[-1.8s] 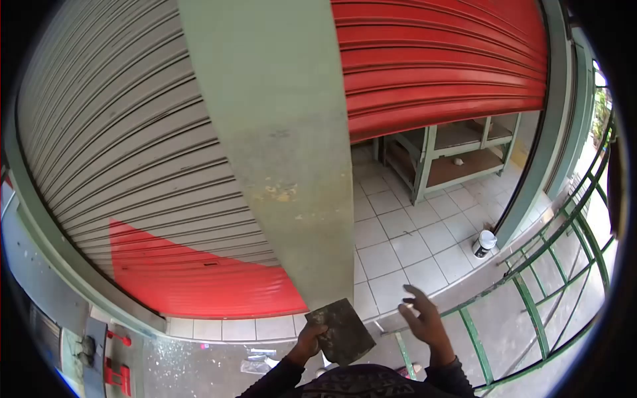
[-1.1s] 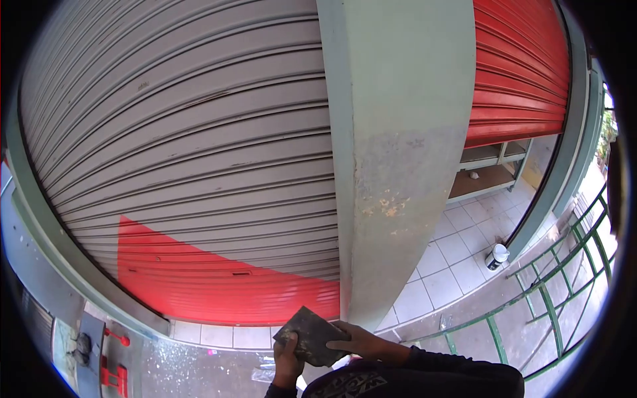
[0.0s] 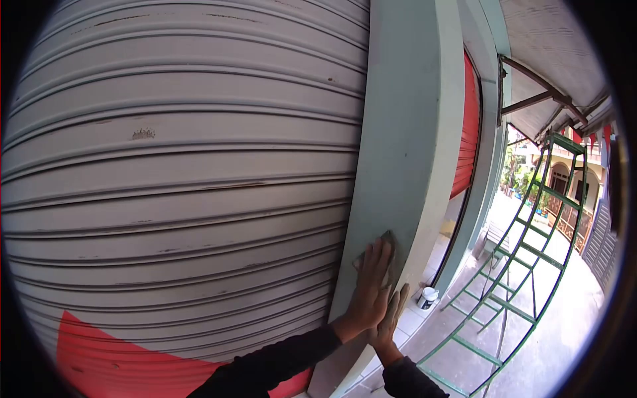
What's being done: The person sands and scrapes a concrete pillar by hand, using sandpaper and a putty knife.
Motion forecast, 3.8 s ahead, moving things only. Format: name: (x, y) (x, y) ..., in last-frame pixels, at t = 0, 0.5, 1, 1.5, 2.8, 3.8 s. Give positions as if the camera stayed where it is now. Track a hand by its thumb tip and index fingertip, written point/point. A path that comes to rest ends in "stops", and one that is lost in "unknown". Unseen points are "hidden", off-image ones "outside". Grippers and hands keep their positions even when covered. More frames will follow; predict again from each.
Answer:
dark folded sandpaper sheet: (376, 255) (404, 59) (388, 26) (403, 28) (368, 245) (383, 231)
left hand: (383, 280)/(374, 244) (432, 65)/(417, 37) (416, 17)/(401, 3) (427, 22)/(418, 3) (388, 264)/(372, 233) (415, 248)/(402, 210)
right hand: (369, 316)/(395, 292) (366, 321)/(393, 298) (367, 322)/(394, 298) (366, 320)/(394, 298) (368, 319)/(394, 297) (365, 327)/(385, 302)

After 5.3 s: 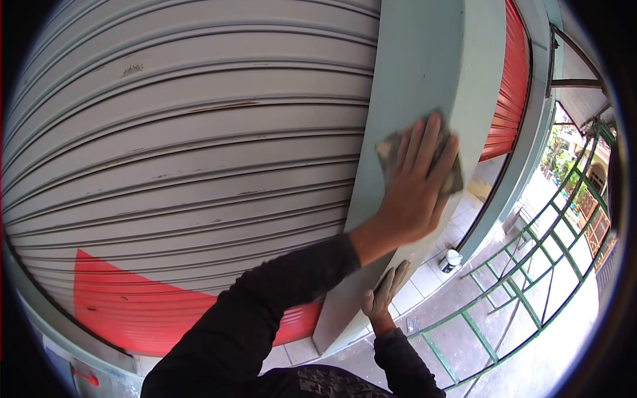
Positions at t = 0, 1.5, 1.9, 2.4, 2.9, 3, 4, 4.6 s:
dark folded sandpaper sheet: (420, 157) (345, 259) (352, 215) (357, 214) (351, 205) (348, 240) (350, 291) (348, 271)
left hand: (445, 191)/(452, 137) (364, 259)/(350, 234) (372, 220)/(354, 191) (377, 220)/(360, 189) (369, 212)/(353, 184) (358, 244)/(343, 222) (355, 295)/(343, 281) (358, 272)/(342, 257)
right hand: (368, 291)/(394, 266) (388, 297)/(394, 277) (438, 245)/(451, 225) (428, 241)/(446, 217) stops

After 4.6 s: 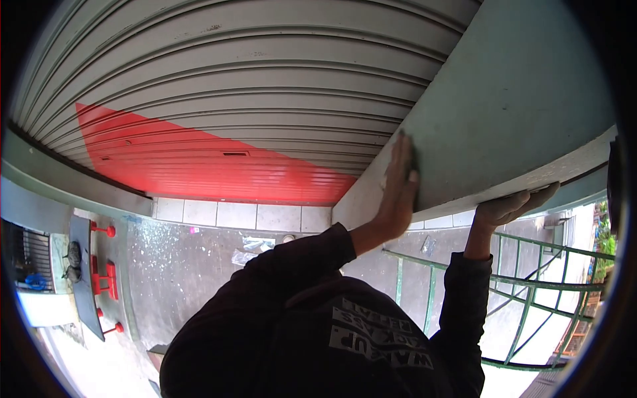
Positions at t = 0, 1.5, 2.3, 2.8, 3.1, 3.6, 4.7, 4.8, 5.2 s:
dark folded sandpaper sheet: (402, 164) (394, 159) (384, 156) (378, 172) (365, 185) (364, 186) (366, 197) stops
left hand: (416, 173)/(403, 138) (407, 163)/(397, 133) (390, 153)/(385, 138) (385, 177)/(376, 159) (368, 177)/(377, 180) (372, 170)/(388, 176) (377, 172)/(389, 179) (373, 171)/(385, 179) (370, 169)/(384, 179)
right hand: (527, 200)/(557, 182) (526, 198)/(556, 182) (528, 198)/(555, 181) (490, 182)/(534, 181) (506, 186)/(546, 179) (527, 197)/(551, 185) (324, 324)/(324, 327) (322, 323)/(323, 327) (316, 326)/(319, 329)

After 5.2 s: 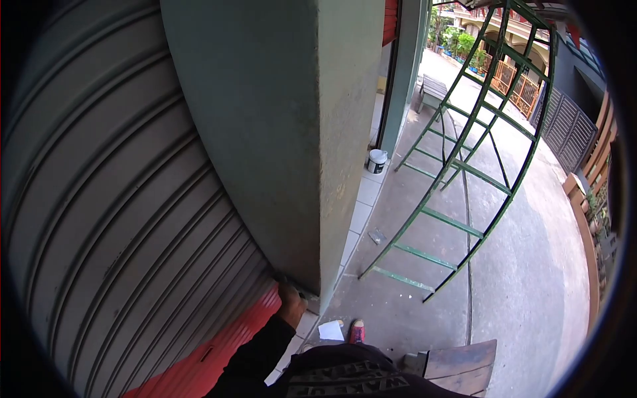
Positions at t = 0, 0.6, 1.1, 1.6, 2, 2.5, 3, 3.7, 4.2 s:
dark folded sandpaper sheet: (295, 289) (297, 289) (298, 290) (297, 288) (295, 287) (271, 251) (277, 254) (288, 279) (282, 270)
left hand: (277, 271)/(291, 263) (279, 270)/(292, 263) (281, 268)/(292, 262) (280, 265)/(291, 260) (279, 263)/(296, 257) (272, 265)/(256, 252) (293, 262)/(265, 248) (287, 276)/(289, 270) (283, 269)/(288, 259)
right hand: (390, 364)/(396, 361) (406, 382)/(406, 372) (465, 363)/(525, 279) (483, 355)/(537, 278) (551, 342)/(600, 273) (379, 312)/(379, 293) (368, 235)/(375, 179) (348, 220)/(360, 149) (335, 225)/(344, 158)

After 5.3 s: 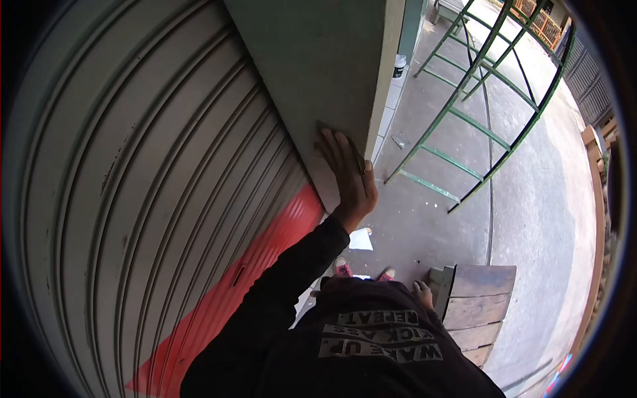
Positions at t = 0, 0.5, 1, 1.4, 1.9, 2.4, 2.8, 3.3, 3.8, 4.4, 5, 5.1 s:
dark folded sandpaper sheet: (338, 147) (344, 153) (391, 248) (379, 265) (331, 258) (348, 160) (327, 290) (335, 317) (332, 202) (351, 186) (350, 186) (349, 178)
left hand: (368, 163)/(334, 133) (374, 158)/(334, 136) (381, 236)/(386, 232) (355, 256)/(370, 245) (316, 257)/(329, 249) (358, 171)/(353, 142) (321, 281)/(328, 286) (337, 321)/(336, 323) (338, 206)/(325, 193) (365, 190)/(361, 188) (363, 192)/(361, 186) (366, 182)/(362, 182)
right hand: (413, 284)/(413, 282) (420, 283)/(422, 280) (422, 254)/(414, 245) (399, 272)/(386, 260) (347, 275)/(341, 266) (367, 287)/(371, 275) (390, 311)/(392, 307) (394, 312)/(389, 314) (369, 192)/(372, 171) (359, 180)/(365, 165) (364, 187)/(366, 166) (361, 188)/(367, 167)

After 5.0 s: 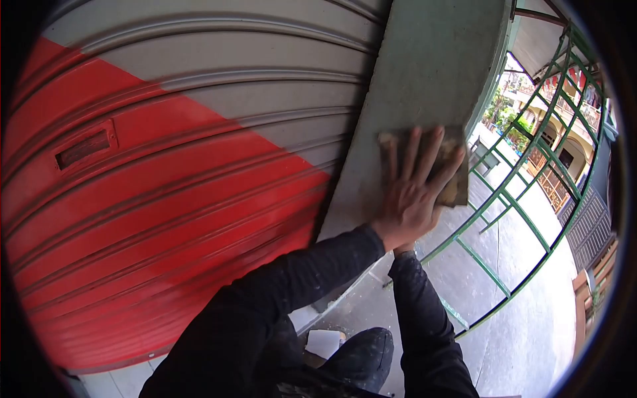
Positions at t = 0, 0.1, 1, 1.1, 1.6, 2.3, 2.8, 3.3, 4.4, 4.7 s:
dark folded sandpaper sheet: (426, 166) (455, 106) (406, 181) (402, 187) (434, 115) (395, 139) (372, 176) (345, 229) (344, 223) (371, 153)
left hand: (435, 199)/(459, 150) (469, 146)/(491, 86) (457, 151)/(474, 111) (416, 219)/(433, 176) (461, 159)/(467, 101) (428, 165)/(419, 117) (402, 195)/(382, 157) (370, 237)/(343, 213) (368, 234)/(343, 207) (404, 160)/(374, 122)
right hand: (423, 212)/(428, 187) (420, 208)/(432, 185) (419, 209)/(431, 187) (419, 208)/(431, 186) (407, 219)/(422, 198) (409, 227)/(419, 205) stops

